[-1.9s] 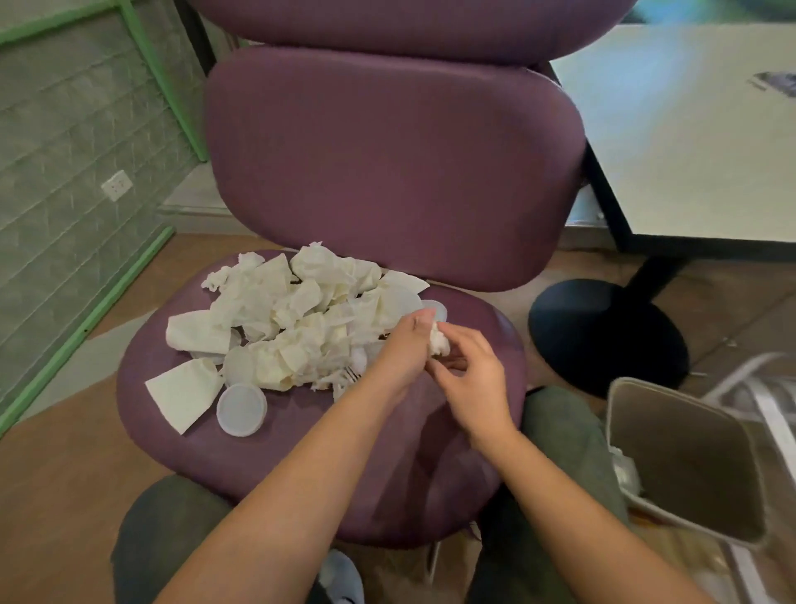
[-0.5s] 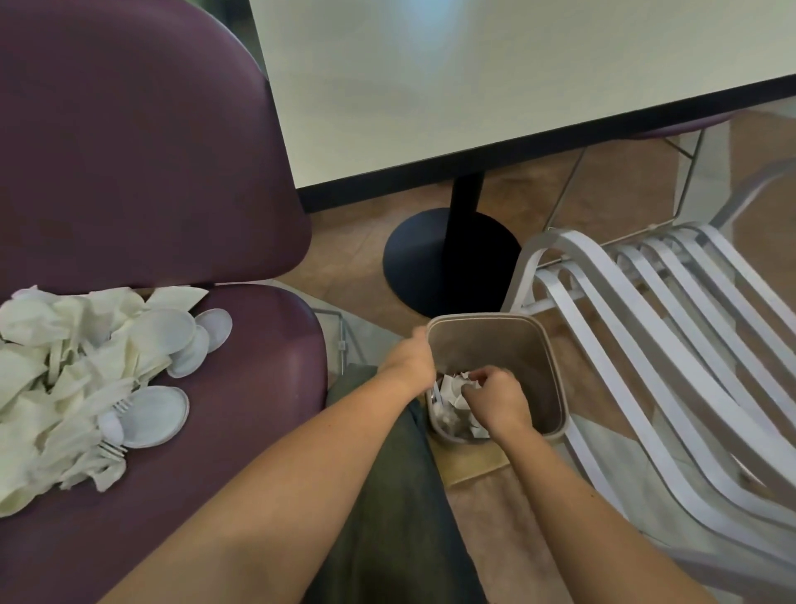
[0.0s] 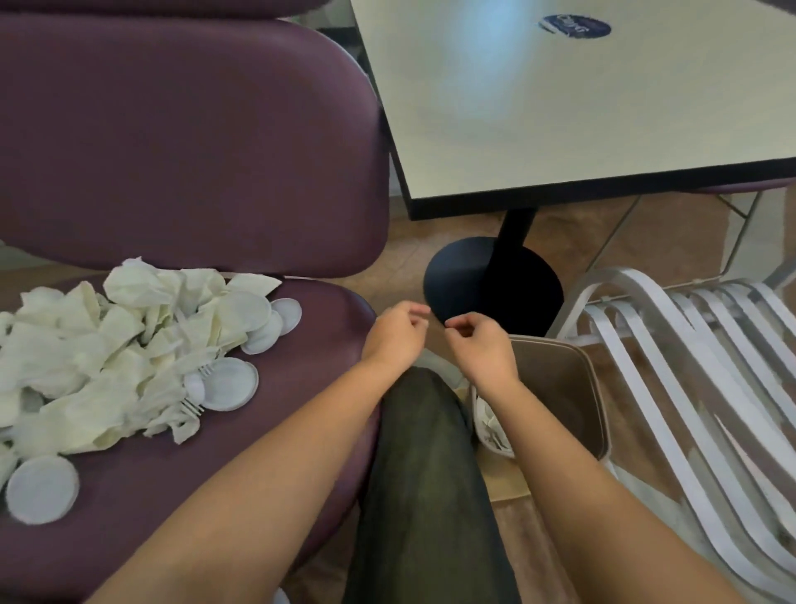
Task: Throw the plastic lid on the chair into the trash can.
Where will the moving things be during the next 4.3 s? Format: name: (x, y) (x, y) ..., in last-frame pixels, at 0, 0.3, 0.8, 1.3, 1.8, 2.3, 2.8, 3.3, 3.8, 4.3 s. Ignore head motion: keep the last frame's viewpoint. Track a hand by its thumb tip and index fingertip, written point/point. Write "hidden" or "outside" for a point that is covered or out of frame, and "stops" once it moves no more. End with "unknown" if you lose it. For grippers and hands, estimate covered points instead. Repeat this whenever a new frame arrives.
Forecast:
round translucent plastic lid: (229, 384) (229, 384) (229, 384) (233, 378) (249, 356) (394, 342) (511, 379) hidden hidden hidden
round translucent plastic lid: (286, 315) (286, 315) (286, 315) (281, 310) (299, 331) (441, 330) (536, 383) hidden hidden hidden
left hand: (423, 318)/(430, 308) (316, 332)/(327, 323) (231, 416)/(249, 346) (247, 404)/(240, 344) (277, 370)/(248, 338) (387, 339)/(395, 307) (505, 377)/(509, 350) (484, 333)/(484, 327) (298, 346)/(313, 342) (248, 395)/(253, 344)
right hand: (449, 326)/(445, 320) (365, 327)/(356, 325) (271, 341)/(278, 328) (265, 333)/(288, 312) (304, 331)/(299, 330) (448, 336)/(462, 314) (543, 384)/(550, 369) (501, 361)/(499, 349) (354, 334)/(348, 328) (295, 332)/(294, 323)

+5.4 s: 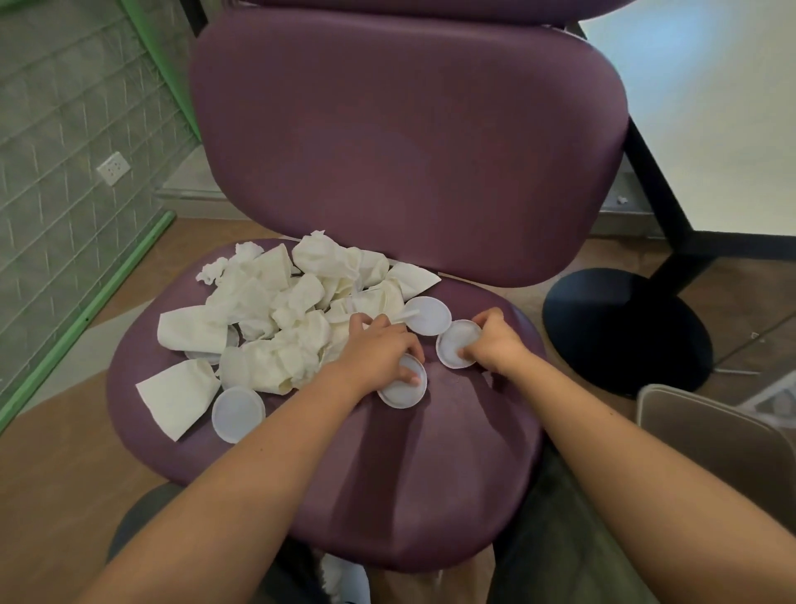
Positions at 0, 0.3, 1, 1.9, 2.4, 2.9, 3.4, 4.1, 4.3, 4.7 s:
round translucent plastic lid: (403, 384) (427, 386) (686, 411) hidden hidden hidden hidden hidden hidden hidden
round translucent plastic lid: (459, 344) (492, 357) (722, 430) hidden hidden hidden hidden hidden hidden hidden
round translucent plastic lid: (427, 316) (427, 316) (427, 316) (427, 316) (427, 316) (427, 316) (427, 319) (512, 348) (594, 361) (713, 424)
round translucent plastic lid: hidden hidden (401, 371) (401, 371) (401, 371) (401, 371) (399, 366) (477, 370) (562, 375) (677, 407)
left hand: (426, 377)/(421, 358) (449, 375)/(442, 365) (669, 408)/(681, 375) (654, 365)/(654, 362) (468, 332)/(468, 335) (398, 388)/(412, 338) (400, 393)/(414, 345) (485, 355)/(478, 339) (551, 366)/(560, 337) (660, 406)/(678, 369)
right hand: (463, 350)/(477, 327) (503, 357)/(513, 336) (732, 425)/(754, 410) (676, 399)/(667, 390) (511, 344)/(506, 345) (444, 329)/(447, 317) (424, 323)/(445, 313) (519, 356)/(524, 336) (594, 372)/(613, 339) (727, 429)/(744, 406)

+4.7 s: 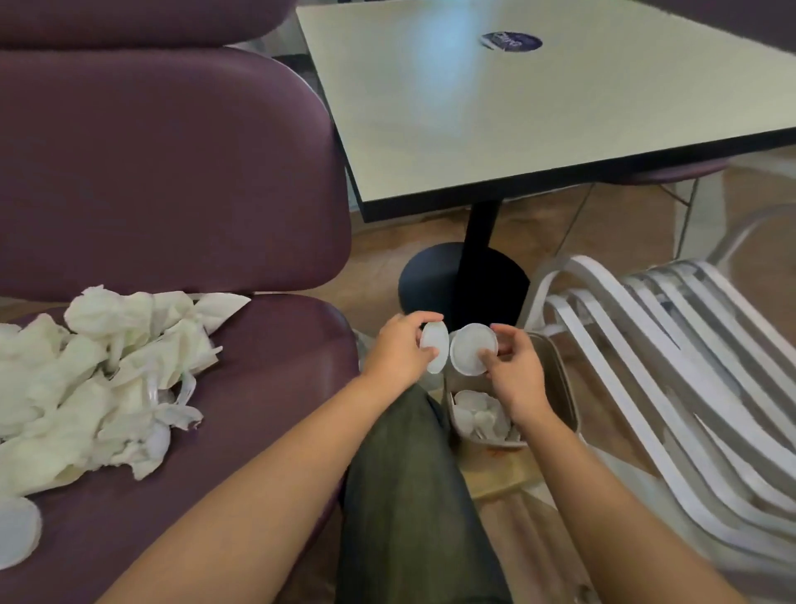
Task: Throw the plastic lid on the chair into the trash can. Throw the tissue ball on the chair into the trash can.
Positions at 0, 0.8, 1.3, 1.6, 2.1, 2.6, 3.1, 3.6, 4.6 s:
crumpled white tissue ball: (137, 440) (137, 440) (137, 440) (137, 440) (101, 452) (51, 460) outside outside (50, 511)
left hand: (435, 349)/(440, 314) (456, 332)/(454, 329) (290, 343)/(293, 347) (174, 385)/(181, 390) (119, 432)/(114, 403) (93, 435)/(107, 424) (11, 465)/(11, 462) outside/(36, 455) (71, 481)/(100, 462)
right hand: (484, 349)/(492, 326) (472, 354)/(470, 343) (324, 354)/(319, 348) (233, 393)/(228, 389) (156, 415)/(160, 417) (112, 413)/(97, 410) (70, 441)/(63, 415) (68, 438)/(49, 438) (133, 472)/(145, 458)

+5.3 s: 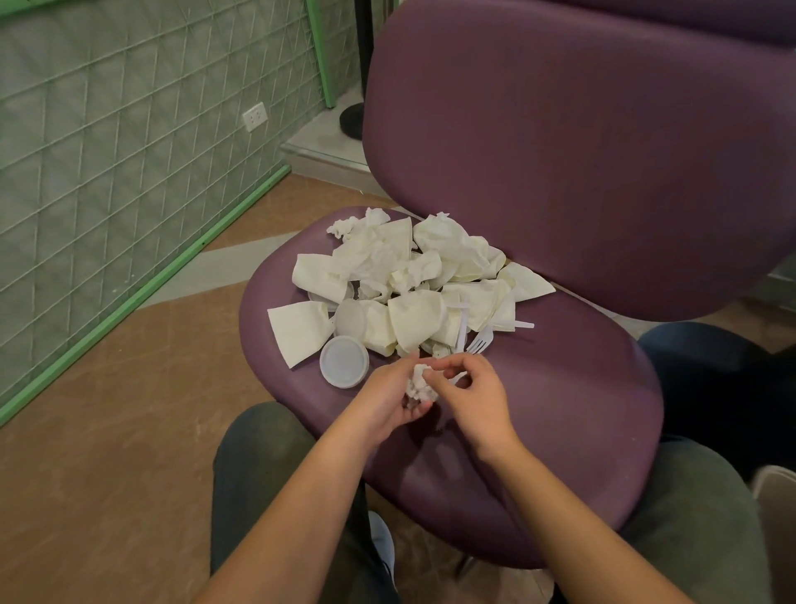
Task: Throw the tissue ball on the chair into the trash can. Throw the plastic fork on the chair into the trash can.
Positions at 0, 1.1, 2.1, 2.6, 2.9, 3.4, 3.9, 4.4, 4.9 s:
crumpled white tissue ball: (422, 385) (410, 383) (373, 370) (434, 370) (525, 379) (784, 461) outside (772, 539) hidden
left hand: (422, 356)/(442, 365) (406, 346)/(432, 370) (378, 337)/(383, 336) (438, 343)/(447, 353) (514, 357)/(537, 363) (757, 431)/(778, 447) outside (757, 515)/(761, 482) (741, 411)/(748, 405)
right hand: (427, 370)/(430, 366) (416, 376)/(422, 368) (411, 366)/(411, 370) (435, 374)/(435, 373) (529, 388)/(525, 347) (761, 451)/(768, 433) outside (791, 551)/outside (779, 445)/(767, 429)

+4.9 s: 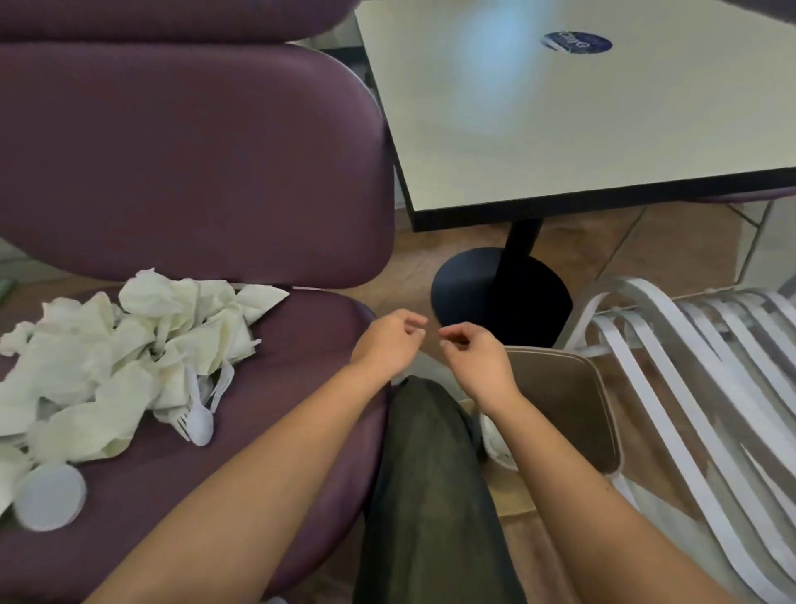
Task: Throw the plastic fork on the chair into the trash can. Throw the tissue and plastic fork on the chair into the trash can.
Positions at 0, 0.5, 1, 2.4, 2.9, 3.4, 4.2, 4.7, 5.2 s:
white plastic spoon: (197, 410) (197, 410) (191, 396) (486, 355) (527, 423) hidden hidden hidden hidden
white plastic fork: (221, 385) (220, 386) (218, 387) (510, 359) (537, 429) hidden hidden hidden hidden
white plastic fork: (255, 342) (255, 342) (255, 342) (255, 342) (255, 342) (255, 342) (255, 342) (241, 345) (291, 356)
folded white tissue: hidden hidden (195, 347) (195, 347) (195, 347) (195, 347) (195, 347) (198, 331) (221, 325)
left hand: (420, 327)/(427, 319) (255, 373)/(263, 363) (202, 423)/(182, 408) (491, 384)/(486, 353) (540, 400)/(519, 372) (443, 319)/(445, 322) (211, 372)/(213, 345) (197, 370)/(205, 340) (206, 316)/(219, 303)
right hand: (444, 341)/(439, 331) (303, 368)/(290, 364) (224, 377)/(239, 367) (506, 379)/(511, 375) (541, 424)/(547, 416) (457, 350)/(454, 339) (257, 354)/(269, 350) (240, 342)/(245, 345) (305, 318)/(310, 318)

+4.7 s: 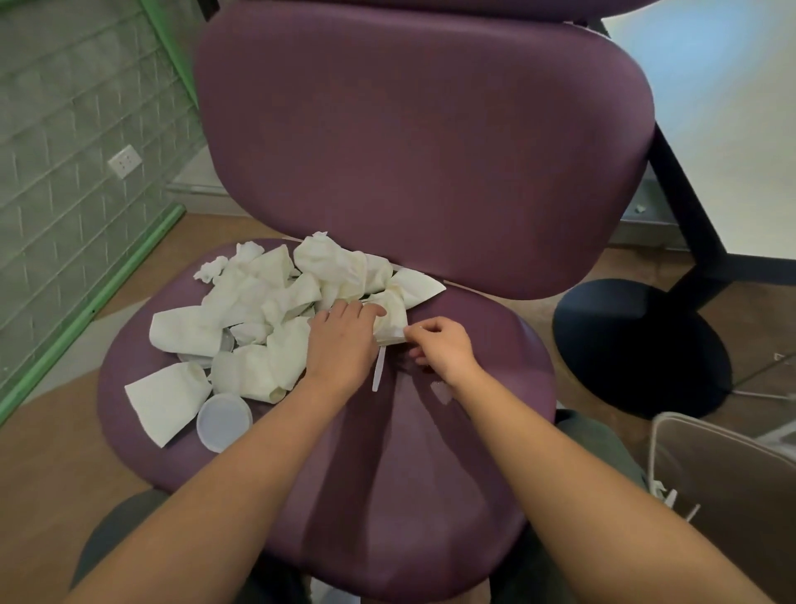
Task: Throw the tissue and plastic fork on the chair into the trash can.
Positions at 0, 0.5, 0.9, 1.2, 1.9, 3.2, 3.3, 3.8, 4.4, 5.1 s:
white plastic fork: (405, 331) (461, 360) (612, 394) (732, 459) hidden hidden hidden hidden hidden hidden
folded white tissue: (371, 306) (411, 312) (584, 367) (706, 445) (688, 521) hidden hidden hidden hidden hidden
small torn tissue scrap: hidden (394, 376) (394, 376) (394, 376) (394, 376) (394, 376) (389, 382) (368, 363) (375, 350) (353, 320)
left hand: (362, 345)/(376, 318) (403, 300)/(412, 289) (573, 342)/(578, 324) (710, 415)/(707, 393) (717, 440)/(714, 422) (392, 366)/(392, 363) (382, 373)/(390, 363) (370, 340)/(388, 324) (358, 345)/(375, 330) (348, 311)/(365, 313)
right hand: (407, 329)/(411, 333) (490, 326)/(492, 327) (660, 361)/(665, 357) (768, 422)/(775, 423) (734, 471)/(733, 461) (434, 374)/(421, 364) (427, 374)/(413, 361) (367, 371)/(380, 340) (395, 336)/(405, 332) (392, 334)/(423, 317)

